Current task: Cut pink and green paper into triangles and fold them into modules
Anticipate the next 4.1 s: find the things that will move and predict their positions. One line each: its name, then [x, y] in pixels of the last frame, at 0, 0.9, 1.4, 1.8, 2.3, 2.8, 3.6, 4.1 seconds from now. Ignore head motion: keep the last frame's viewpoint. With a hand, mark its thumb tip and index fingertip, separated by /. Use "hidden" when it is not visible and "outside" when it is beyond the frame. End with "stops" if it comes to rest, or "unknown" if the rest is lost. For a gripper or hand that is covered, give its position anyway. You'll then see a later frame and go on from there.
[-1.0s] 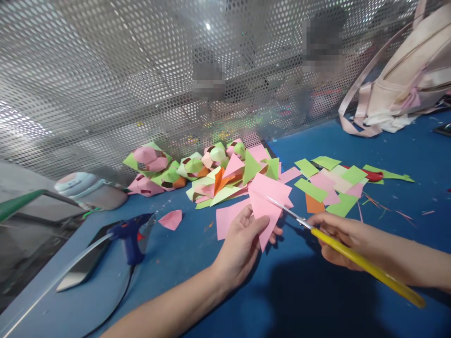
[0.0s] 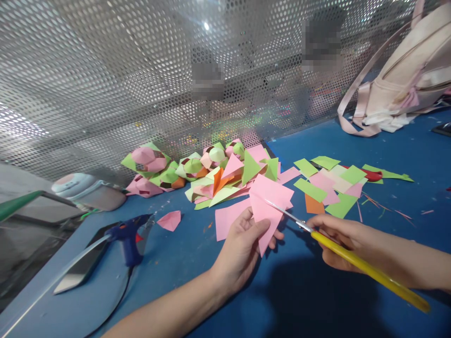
red and yellow handled scissors: [330, 244] [330, 246] [325, 245] [325, 245] [322, 229] [347, 205] [339, 202] [335, 205]
folded pink paper triangle: [268, 208] [276, 216] [275, 218] [281, 225] [270, 221] [259, 206] [261, 175] [261, 176]
long pink paper sheet: [234, 217] [234, 217] [234, 217] [234, 217] [234, 217] [234, 217] [234, 217] [261, 216]
left hand: [273, 218]/[273, 211] [279, 226]/[279, 217] [281, 228]/[282, 222] [289, 236]/[289, 227] [277, 225]/[276, 215] [263, 215]/[263, 203] [259, 188]/[260, 182] [267, 245]/[270, 226]
right hand: [314, 240]/[311, 234] [313, 251]/[315, 242] [308, 232]/[310, 240] [304, 224]/[310, 244] [321, 237]/[309, 217] [356, 211]/[351, 204] [343, 208]/[337, 199] [312, 229]/[306, 203]

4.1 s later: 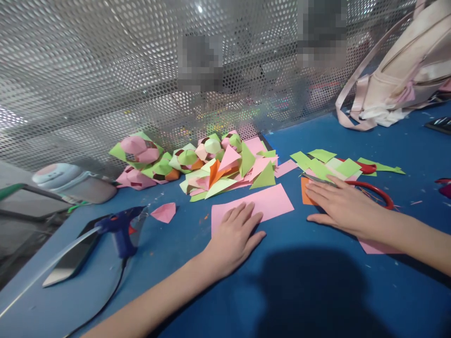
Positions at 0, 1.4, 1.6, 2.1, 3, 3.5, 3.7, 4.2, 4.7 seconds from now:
long pink paper sheet: [259, 205] [242, 221] [246, 233] [294, 231] [271, 253] [278, 252] [280, 256] [295, 254] [290, 257]
left hand: [264, 234]/[266, 217] [229, 218]/[236, 199] [232, 219]/[239, 203] [251, 216]/[255, 208] [256, 219]/[255, 204] [262, 216]/[259, 206] [263, 218]/[263, 210] [260, 237]/[261, 229] [257, 238]/[261, 235]
right hand: [308, 219]/[303, 195] [296, 216]/[288, 205] [297, 213]/[290, 192] [313, 198]/[309, 202] [275, 226]/[293, 228] [282, 224]/[296, 230] [277, 223]/[279, 227] [280, 217]/[278, 222] [279, 233]/[274, 238]

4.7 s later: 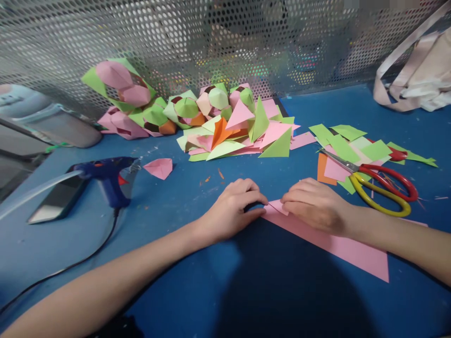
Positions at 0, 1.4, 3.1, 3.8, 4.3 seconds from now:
long pink paper sheet: [335, 239] [334, 249] [314, 211] [334, 210] [357, 221]
left hand: [264, 208]/[268, 206] [257, 215]/[267, 217] [255, 214]/[264, 218] [302, 268]/[308, 220] [294, 241]/[307, 218]
right hand: [290, 207]/[284, 212] [299, 226]/[292, 230] unknown

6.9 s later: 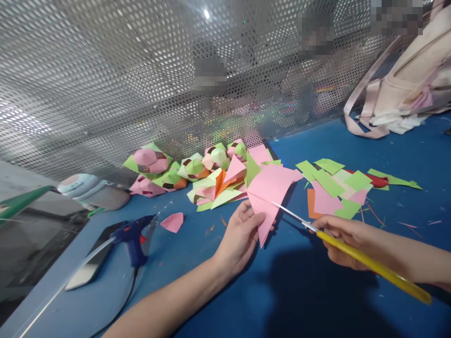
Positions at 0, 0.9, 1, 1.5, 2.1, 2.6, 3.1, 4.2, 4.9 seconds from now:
red and yellow handled scissors: [334, 241] [332, 245] [332, 245] [332, 244] [329, 249] [328, 252] [327, 253] [324, 255] [331, 255]
long pink paper sheet: [268, 195] [275, 202] [274, 202] [274, 202] [278, 211] [278, 214] [283, 221] [285, 223] [290, 197]
left hand: [269, 213]/[262, 201] [274, 220]/[268, 206] [274, 220]/[268, 207] [273, 220]/[266, 207] [280, 228]/[273, 213] [283, 231]/[277, 215] [288, 238]/[282, 218] [292, 243]/[288, 223] [254, 195]/[252, 186]
right hand: [321, 229]/[323, 246] [316, 236]/[335, 239] [315, 235]/[334, 239] [314, 226]/[331, 238] [315, 241]/[315, 241] [317, 250]/[313, 243] [313, 265]/[305, 246] [310, 269]/[303, 254] [315, 248]/[313, 250]

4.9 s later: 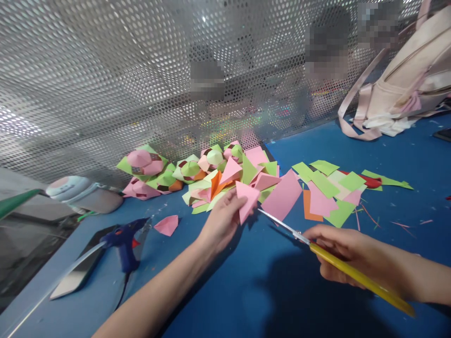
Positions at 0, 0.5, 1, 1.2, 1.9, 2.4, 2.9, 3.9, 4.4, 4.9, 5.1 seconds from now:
red and yellow handled scissors: [326, 255] [323, 270] [336, 209] [336, 205] stops
long pink paper sheet: [283, 196] [283, 196] [308, 234] [302, 250] [316, 278] [314, 281] [305, 295] [302, 296] [301, 297] [304, 294] [304, 295]
folded pink paper triangle: [247, 199] [258, 204] [251, 207] stops
left hand: [250, 196]/[248, 187] [257, 202]/[258, 194] [279, 242]/[287, 238] [271, 264]/[280, 255] [298, 311]/[296, 272] [276, 254]/[283, 246] [268, 251]/[275, 253] [264, 255]/[274, 259] [263, 255]/[274, 259] [281, 291]/[295, 281] [288, 292]/[289, 279]
right hand: [310, 249]/[308, 251] [318, 294]/[303, 271] [333, 220]/[322, 202] [338, 208]/[330, 198] [310, 241]/[304, 237] [303, 242]/[297, 236] [302, 281]/[298, 286] [309, 294]/[298, 292] [310, 295]/[300, 294] [316, 313]/[298, 293] [316, 313]/[297, 292]

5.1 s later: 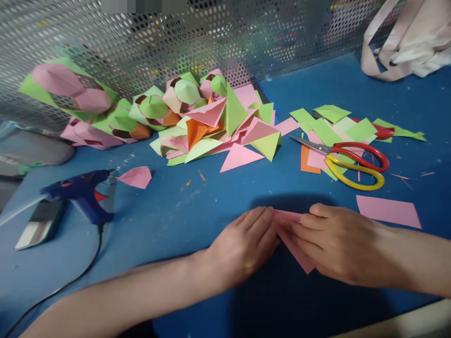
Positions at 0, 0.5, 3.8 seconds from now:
long pink paper sheet: [296, 242] [293, 240] [254, 158]
left hand: [277, 239]/[279, 227] [289, 262]/[285, 235] [259, 165]/[252, 144]

